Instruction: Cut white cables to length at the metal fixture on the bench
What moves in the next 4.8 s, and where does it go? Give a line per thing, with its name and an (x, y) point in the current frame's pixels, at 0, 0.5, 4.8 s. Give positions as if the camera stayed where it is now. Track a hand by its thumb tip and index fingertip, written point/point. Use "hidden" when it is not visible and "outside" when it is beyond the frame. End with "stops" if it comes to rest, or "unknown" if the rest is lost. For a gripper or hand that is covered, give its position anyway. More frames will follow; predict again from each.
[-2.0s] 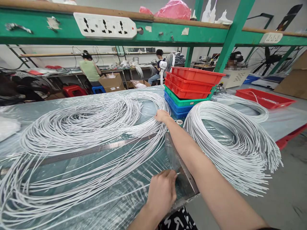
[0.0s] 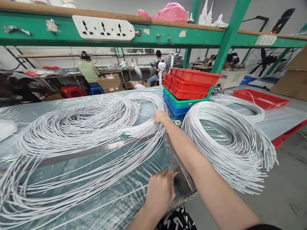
right hand: (154, 117)/(155, 115) (154, 117)/(155, 116) (160, 114)/(162, 112)

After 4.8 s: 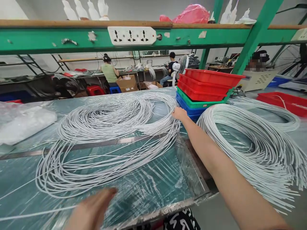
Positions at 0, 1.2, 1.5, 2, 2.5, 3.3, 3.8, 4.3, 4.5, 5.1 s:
white cable: (41, 213) (113, 190) (116, 185) (118, 187) (118, 186) (124, 188) (120, 188) stops

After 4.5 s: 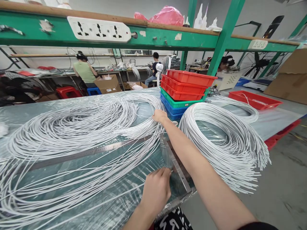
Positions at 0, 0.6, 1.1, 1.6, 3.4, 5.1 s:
right hand: (153, 116)/(155, 114) (153, 117)/(154, 115) (153, 117)/(154, 115) (152, 117)/(154, 115) (162, 123)/(163, 125) (149, 118)/(151, 119)

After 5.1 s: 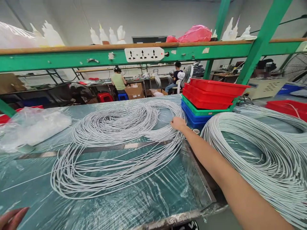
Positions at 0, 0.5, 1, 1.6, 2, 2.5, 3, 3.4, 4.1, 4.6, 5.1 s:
white cable: hidden (14, 210) (48, 211) (120, 193) (125, 195) stops

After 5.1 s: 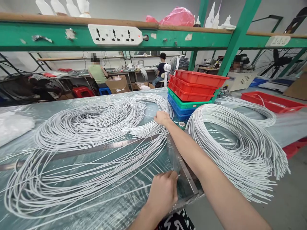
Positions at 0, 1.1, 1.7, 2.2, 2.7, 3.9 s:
white cable: (101, 204) (100, 205) (100, 203) (97, 206) outside hidden
left hand: (173, 177)/(174, 188) (173, 176)/(174, 187) (173, 177)/(174, 187) (172, 176)/(174, 182) (89, 178)/(100, 173) (31, 196)/(46, 191)
right hand: (155, 117)/(157, 116) (155, 118)/(157, 117) (155, 118)/(157, 117) (148, 119)/(150, 121) (106, 219)/(104, 212) (165, 124)/(168, 130)

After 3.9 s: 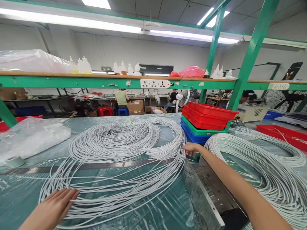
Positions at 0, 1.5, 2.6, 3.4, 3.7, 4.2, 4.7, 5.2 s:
white cable: (84, 201) outside (100, 218) (101, 226) stops
right hand: (184, 147)/(186, 153) (180, 139)/(181, 140) stops

